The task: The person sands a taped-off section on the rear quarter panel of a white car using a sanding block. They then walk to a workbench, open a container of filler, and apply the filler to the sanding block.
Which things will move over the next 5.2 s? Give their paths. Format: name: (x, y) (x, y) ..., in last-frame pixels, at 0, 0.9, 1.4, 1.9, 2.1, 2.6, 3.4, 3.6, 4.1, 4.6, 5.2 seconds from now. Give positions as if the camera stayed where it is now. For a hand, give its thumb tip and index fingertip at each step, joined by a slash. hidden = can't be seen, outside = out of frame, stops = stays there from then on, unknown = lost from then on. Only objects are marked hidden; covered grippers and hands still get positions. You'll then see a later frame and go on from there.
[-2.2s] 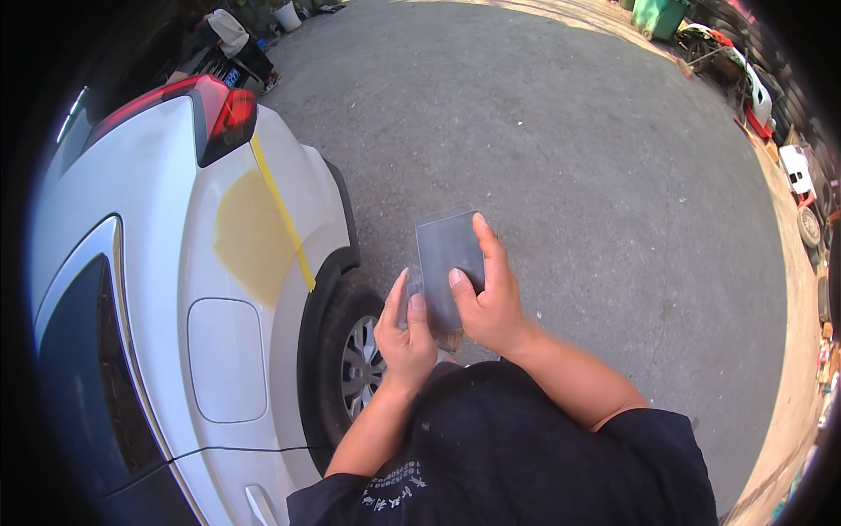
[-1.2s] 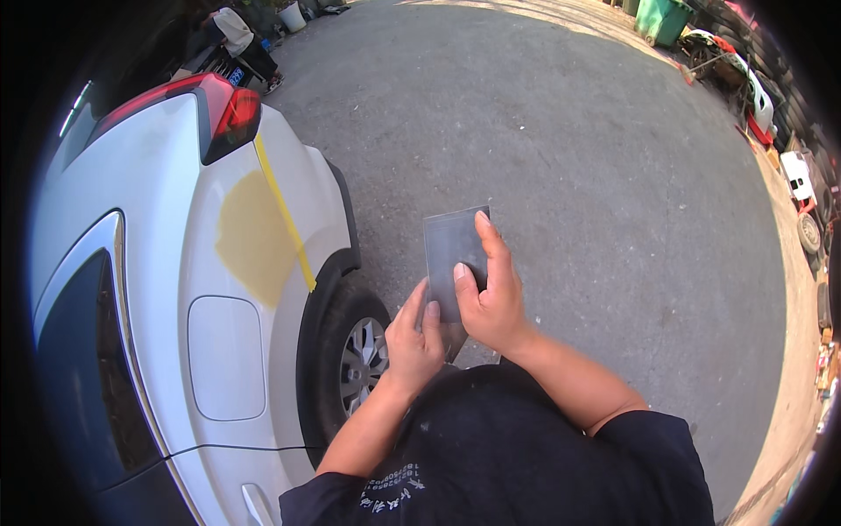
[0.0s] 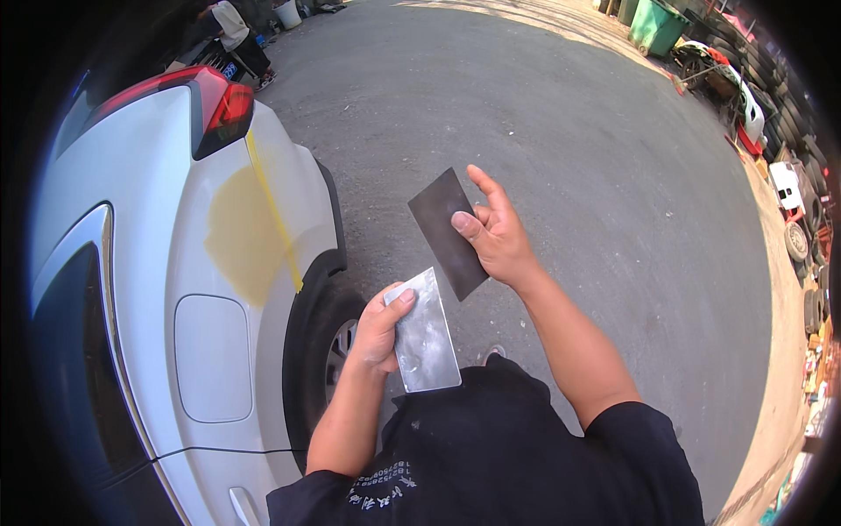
dark metal putty spreader: (449, 233) (495, 272) (467, 318) (490, 290) (467, 290) (371, 252) (382, 256) (382, 242) (357, 208) (327, 190) (209, 305)
smudged silver putty spreader: (423, 331) (414, 314) (410, 330) (413, 362) (425, 361) (413, 309) (421, 312) (418, 297) (380, 251) (363, 215) (331, 252)
left hand: (410, 291)/(419, 292) (406, 286)/(405, 282) (420, 283)/(421, 279) (428, 316)/(427, 322) (439, 304)/(444, 316) (370, 261)/(387, 267) (386, 270)/(390, 273) (386, 256)/(389, 259) (361, 222)/(359, 228) (328, 195)/(339, 212) (205, 309)/(200, 301)
right hand: (450, 220)/(466, 176) (501, 264)/(505, 225) (470, 320)/(458, 265) (493, 288)/(500, 241) (474, 288)/(482, 242) (448, 338)/(443, 290) (480, 273)/(479, 235) (439, 285)/(438, 246) (403, 260)/(404, 233) (382, 237)/(387, 194) (347, 242)/(355, 225)

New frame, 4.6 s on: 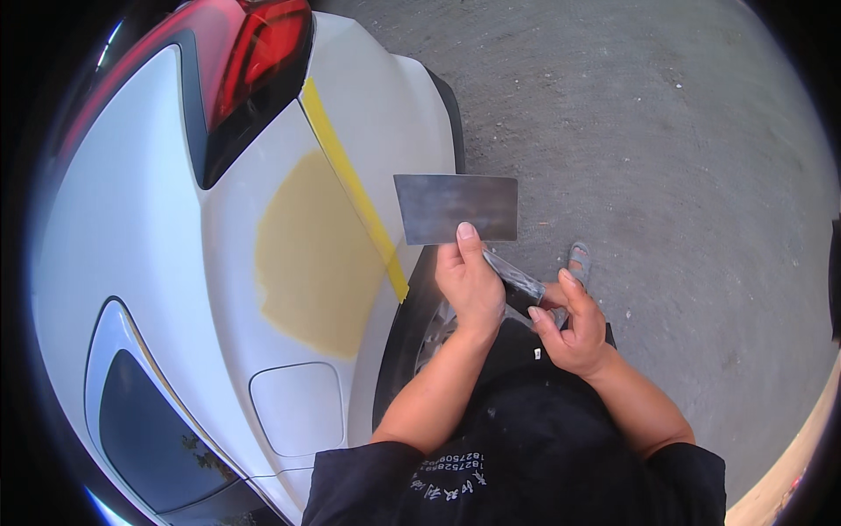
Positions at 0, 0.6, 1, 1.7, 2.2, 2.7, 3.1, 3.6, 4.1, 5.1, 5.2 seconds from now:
dark metal putty spreader: (457, 209) (290, 390) (262, 419) (264, 424) (271, 428) (282, 437) (281, 436) (288, 444) (291, 420) (417, 391) (419, 395)
smudged silver putty spreader: (514, 284) (453, 275) (383, 286) (369, 281) (371, 285) (371, 284) (373, 286) (369, 281) (435, 325) (483, 273) (458, 250)
left hand: (459, 226)/(475, 253) (288, 406)/(277, 380) (258, 431)/(246, 407) (257, 436)/(243, 416) (263, 440)/(251, 420) (275, 449)/(261, 430) (274, 449)/(260, 428) (282, 456)/(268, 439) (290, 436)/(273, 412) (398, 362)/(432, 368) (398, 361)/(435, 378)
right hand: (533, 318)/(560, 272) (477, 272)/(491, 232) (404, 285)/(423, 256) (389, 284)/(412, 257) (391, 287)/(413, 258) (392, 288)/(414, 256) (395, 287)/(415, 256) (392, 283)/(412, 248) (450, 322)/(467, 278) (493, 270)/(489, 225) (469, 250)/(469, 202)

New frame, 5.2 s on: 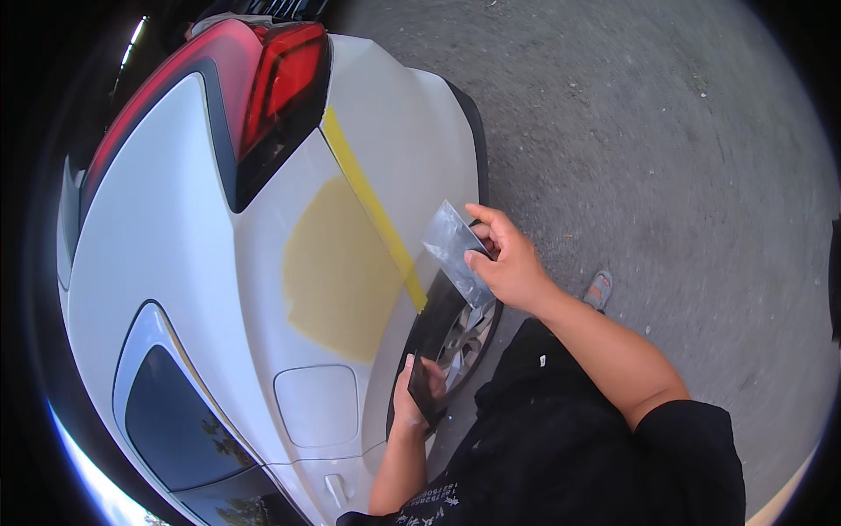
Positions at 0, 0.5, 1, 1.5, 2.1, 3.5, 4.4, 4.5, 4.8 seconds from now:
dark metal putty spreader: (420, 389) (437, 384) (431, 383) (433, 396) (443, 405) (446, 362) (551, 304) stops
smudged silver putty spreader: (460, 255) (382, 197) (374, 194) (377, 206) (394, 238) (482, 305) (564, 306) (566, 305) (569, 300)
left hand: (404, 356)/(438, 375) (438, 366)/(458, 385) (437, 370)/(449, 389) (439, 373)/(447, 394) (448, 380)/(452, 401) (431, 353)/(440, 355) (424, 336)/(429, 298) (427, 344)/(435, 307) (412, 319)/(410, 278)
right hand: (469, 256)/(471, 211) (392, 203)/(392, 161) (385, 200)/(384, 159) (391, 215)/(383, 178) (407, 253)/(398, 213) (494, 310)/(498, 263) (561, 311)/(576, 269) stops

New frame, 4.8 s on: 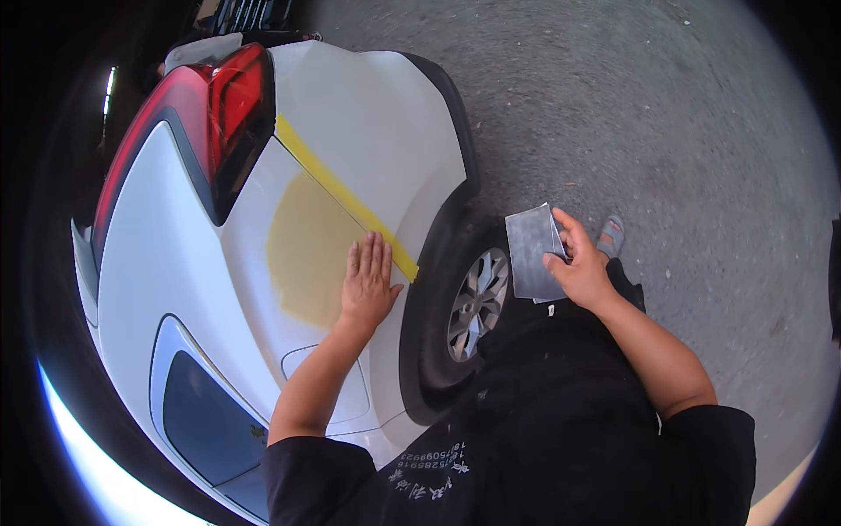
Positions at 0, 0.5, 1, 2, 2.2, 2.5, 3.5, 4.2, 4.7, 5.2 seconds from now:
dark metal putty spreader: (532, 251) (530, 251) (540, 246) (537, 249) (539, 252) (537, 247) (538, 260) (535, 256) (549, 254) (552, 246)
left hand: (404, 289)/(395, 250) (363, 238)/(338, 196) (385, 278)/(370, 235) (349, 218)/(315, 182) (373, 236)/(343, 198) (382, 261)/(359, 220) (333, 195)/(314, 163) (286, 173)/(276, 178) (284, 168)/(282, 170) (287, 163)/(284, 167)
right hand: (547, 258)/(555, 212) (543, 258)/(548, 213) (551, 252)/(558, 210) (550, 253)/(557, 210) (552, 256)/(557, 213) (550, 250)/(556, 206) (552, 261)/(557, 220) (547, 258)/(551, 218) (559, 256)/(566, 216) (563, 250)/(569, 210)

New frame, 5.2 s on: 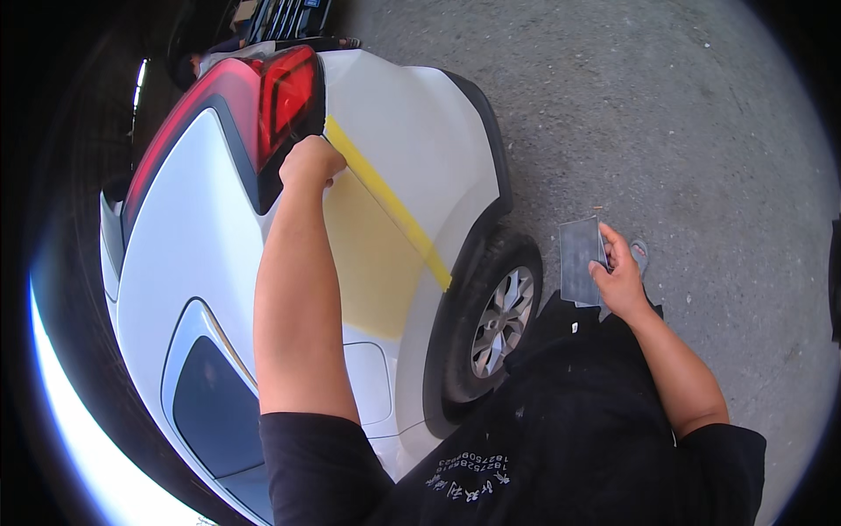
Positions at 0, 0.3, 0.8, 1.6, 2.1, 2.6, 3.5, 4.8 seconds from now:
dark metal putty spreader: (582, 262) (588, 260) (581, 260) (585, 266) (586, 268) (578, 303) (585, 343) (582, 335)
smudged silver putty spreader: (587, 262) (594, 260) (586, 260) (590, 266) (591, 267) (583, 303) (590, 345) (587, 336)
left hand: (331, 165)/(326, 169) (322, 163)/(322, 169) (353, 197)/(342, 178) (393, 225)/(364, 187) (400, 289)/(376, 251) (400, 299)/(369, 265) (416, 285)/(390, 245) (388, 324)/(358, 293)
right hand: (593, 265)/(599, 227) (599, 263)/(608, 224) (591, 263)/(598, 224) (597, 269)/(604, 231) (598, 270)/(605, 232) (588, 306)/(600, 272) (594, 350)/(614, 324) (592, 341)/(609, 314)

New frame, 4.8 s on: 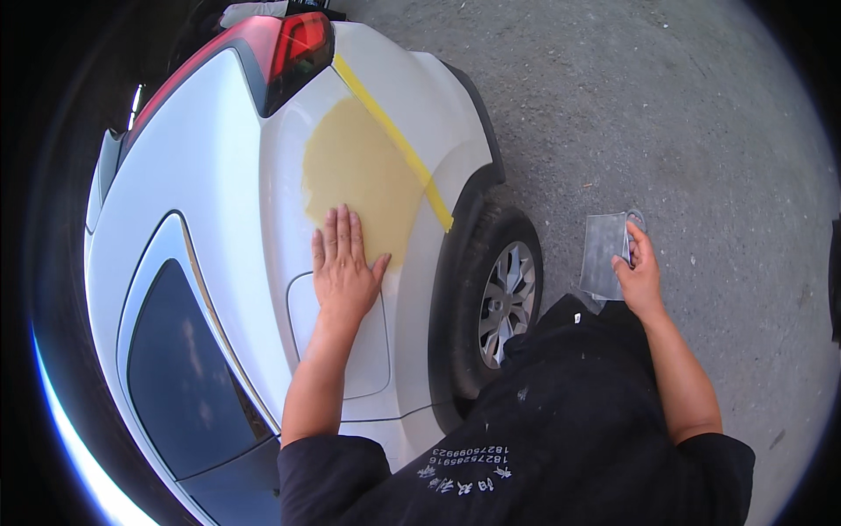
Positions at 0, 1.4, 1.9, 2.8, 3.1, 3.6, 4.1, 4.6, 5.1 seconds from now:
dark metal putty spreader: (605, 255) (606, 262) (621, 259) (625, 256) (625, 255) (628, 251) (630, 249) stops
smudged silver putty spreader: (610, 255) (610, 263) (626, 260) (629, 257) (630, 257) (633, 252) (635, 250) (641, 246) (641, 247)
left hand: (386, 255)/(354, 214) (412, 220)/(395, 175) (423, 190)/(408, 150) (434, 241)/(427, 197) (434, 229)/(425, 187) (425, 195)/(402, 152) (419, 198)/(395, 155) (421, 183)/(394, 140) (418, 220)/(395, 176)
right hand: (617, 259)/(627, 225) (617, 265)/(628, 232) (632, 261)/(645, 230) (635, 260)/(647, 229) (637, 258)/(650, 228) (638, 254)/(650, 223) (641, 253)/(652, 221) (647, 250)/(659, 218) (646, 252)/(658, 217)

